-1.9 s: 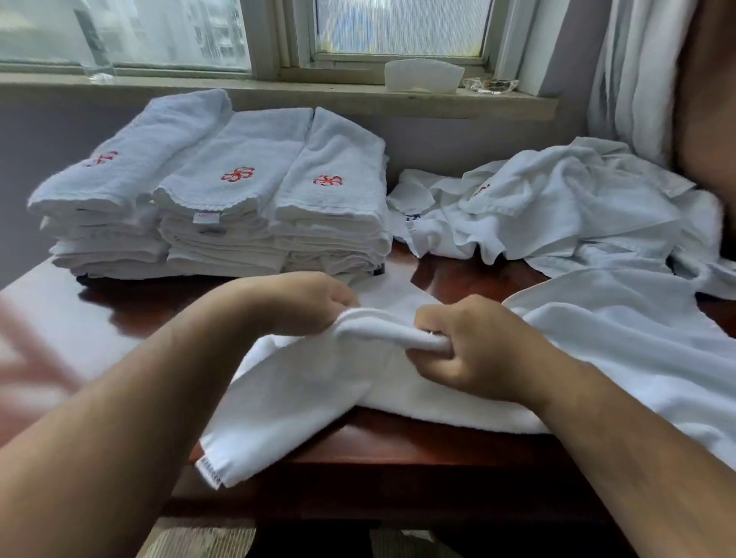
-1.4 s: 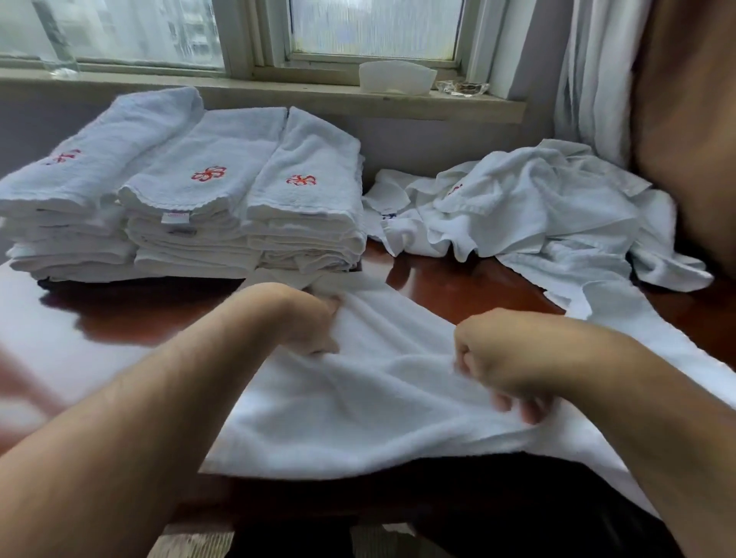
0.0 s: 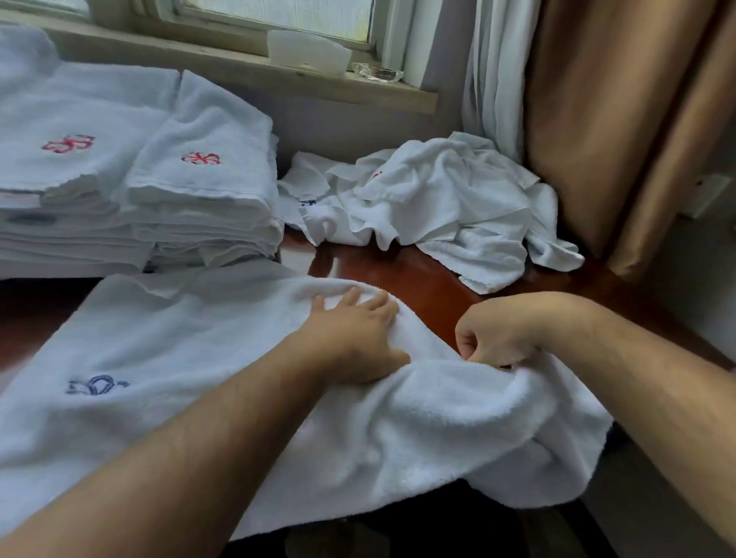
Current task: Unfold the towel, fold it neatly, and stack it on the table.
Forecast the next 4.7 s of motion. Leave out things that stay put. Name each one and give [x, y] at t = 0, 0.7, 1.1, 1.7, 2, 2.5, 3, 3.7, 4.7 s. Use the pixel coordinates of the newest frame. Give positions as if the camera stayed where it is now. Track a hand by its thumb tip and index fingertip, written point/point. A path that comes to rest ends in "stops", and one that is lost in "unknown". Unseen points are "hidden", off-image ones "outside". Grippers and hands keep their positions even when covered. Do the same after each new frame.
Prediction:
white towel with blue flower logo: [305, 397] [295, 388] [307, 381] [304, 373] [322, 370] [321, 375] [322, 381] [344, 376] [357, 364]
left hand: [402, 350]/[394, 300] [364, 334]/[342, 287] [411, 316]/[410, 294] [432, 317]/[418, 283] [435, 307]/[406, 256] [438, 329]/[419, 276] [442, 337]/[432, 293] [443, 307]/[434, 259] [443, 303]/[450, 262]
right hand: [466, 363]/[485, 369] [441, 311]/[478, 300] [479, 306]/[501, 307] [466, 298]/[478, 299] [512, 316]/[529, 322] [476, 298]/[526, 284] [463, 304]/[469, 312] [525, 284]/[568, 286] [589, 261]/[605, 257]

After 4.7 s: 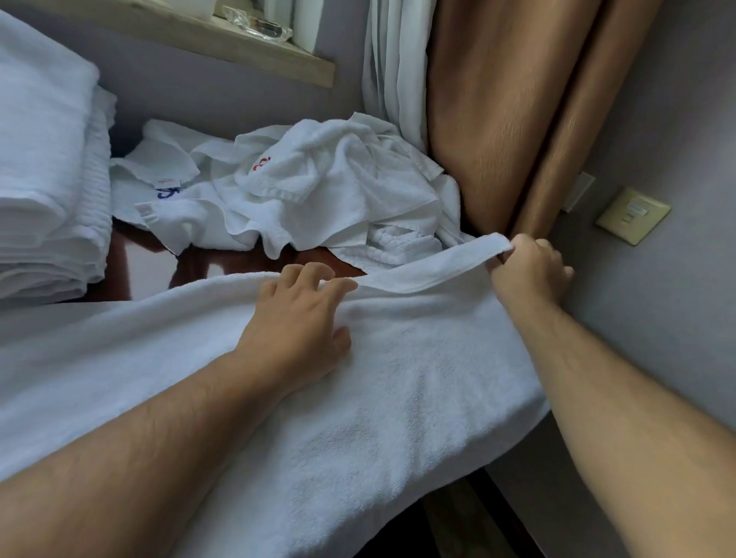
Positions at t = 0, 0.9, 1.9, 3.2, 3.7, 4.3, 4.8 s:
white towel with blue flower logo: [247, 403] [214, 409] [259, 452] [265, 458] [280, 470] [246, 503] [242, 548]
left hand: [348, 322]/[355, 272] [365, 321]/[359, 302] [400, 371]/[372, 371] [408, 392]/[401, 375] [186, 419]/[180, 352] outside outside
right hand: [491, 261]/[506, 256] [460, 253]/[453, 248] [512, 297]/[511, 323] [421, 318]/[450, 300] [260, 337]/[273, 335] [34, 455]/[50, 429] outside

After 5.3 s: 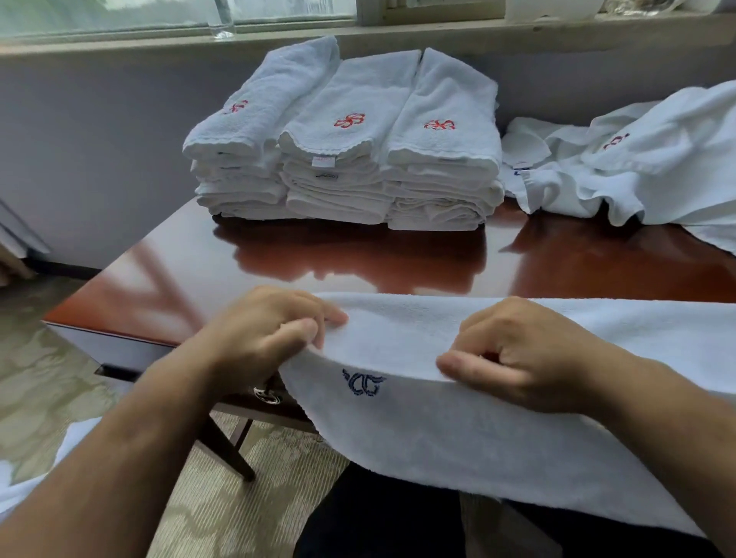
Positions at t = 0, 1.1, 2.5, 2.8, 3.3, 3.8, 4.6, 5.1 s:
white towel with blue flower logo: [587, 397] [592, 357] [552, 348] [557, 345] [568, 350] [564, 357] [595, 360] [588, 362]
left hand: [312, 325]/[317, 348] [416, 275]/[398, 236] outside outside outside outside [337, 317]/[374, 284] [336, 284]/[329, 282]
right hand: [436, 357]/[472, 374] [553, 265]/[612, 259] outside outside outside outside [450, 317]/[458, 286] [451, 328]/[463, 324]

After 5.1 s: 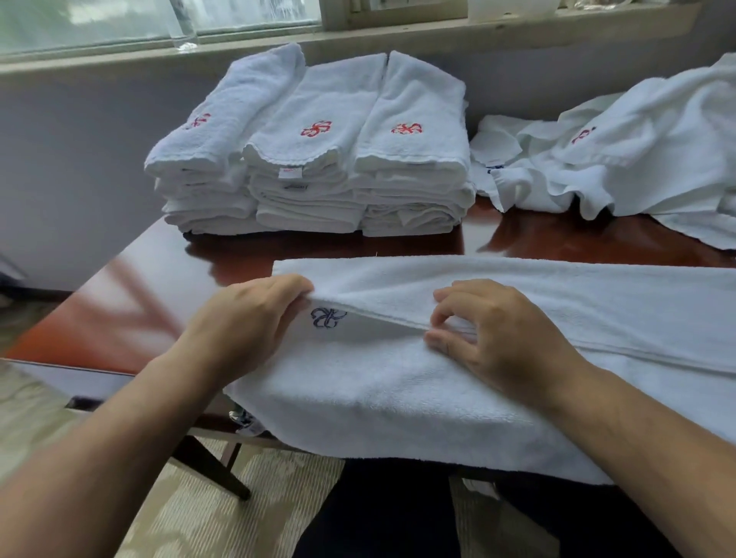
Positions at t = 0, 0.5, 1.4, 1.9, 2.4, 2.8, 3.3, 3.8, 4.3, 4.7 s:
white towel with blue flower logo: [563, 362] [560, 361] [553, 357] [520, 361] [508, 372] [506, 367] [518, 341] [514, 313] [542, 318] [543, 316]
left hand: [307, 299]/[302, 296] [274, 306]/[273, 311] [344, 290]/[350, 260] [227, 411]/[235, 424] [239, 427]/[249, 430] [226, 406]/[256, 355] [282, 245]/[262, 278] [289, 240]/[281, 262] [461, 284]/[461, 264] [478, 248]/[459, 251]
right hand: [427, 336]/[439, 331] [452, 326]/[447, 327] [422, 326]/[431, 271] [329, 382]/[326, 340] [334, 410]/[338, 376] [315, 476]/[343, 411] [384, 339]/[419, 344] [408, 259]/[430, 277] [500, 324]/[516, 321] [528, 252]/[540, 268]

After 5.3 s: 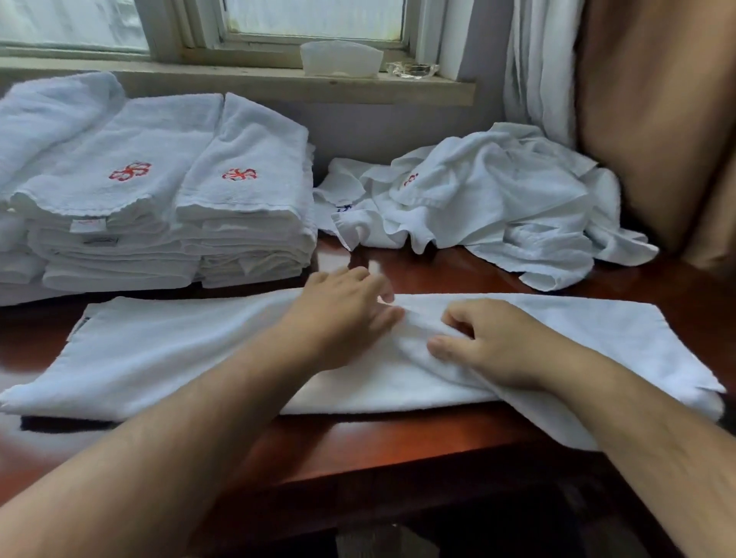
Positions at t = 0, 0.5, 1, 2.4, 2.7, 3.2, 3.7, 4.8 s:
white towel with blue flower logo: [368, 354] [383, 358] [374, 352] [388, 355] [389, 351] [386, 356] [422, 351] [385, 353]
left hand: [397, 305]/[382, 303] [456, 316]/[438, 315] [458, 286]/[433, 300] [478, 291]/[461, 299] [481, 292]/[463, 300] [443, 302]/[414, 287] [250, 320]/[218, 307] [108, 350]/[99, 334]
right hand: [424, 341]/[458, 344] [501, 322]/[534, 331] [550, 298]/[571, 306] [668, 301]/[662, 315] [681, 279]/[673, 298] [568, 310]/[588, 288] [329, 317]/[358, 290] [252, 335]/[281, 290]

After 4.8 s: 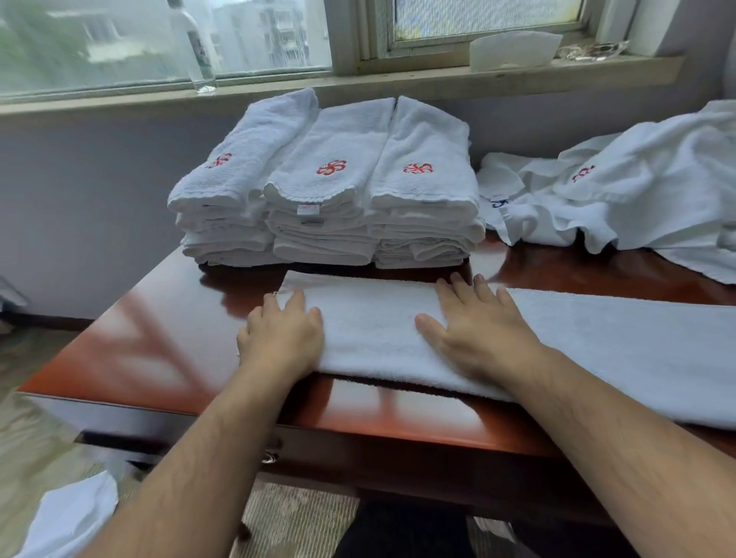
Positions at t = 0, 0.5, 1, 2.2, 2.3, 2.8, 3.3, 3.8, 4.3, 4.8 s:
white towel with blue flower logo: [552, 351] [553, 345] [575, 351] outside outside outside [721, 374] [668, 366] [669, 340] [466, 274]
left hand: [310, 309]/[300, 296] [311, 316]/[275, 276] [467, 262]/[421, 189] outside outside outside/[703, 303] [671, 393]/[662, 311] [557, 327]/[501, 309] [584, 239]/[562, 220] [374, 128]/[362, 142]
right hand: [421, 313]/[441, 277] [422, 312]/[440, 278] [513, 207]/[431, 255] outside outside outside outside [662, 322]/[666, 294] [644, 273]/[604, 256] [476, 164]/[457, 168]

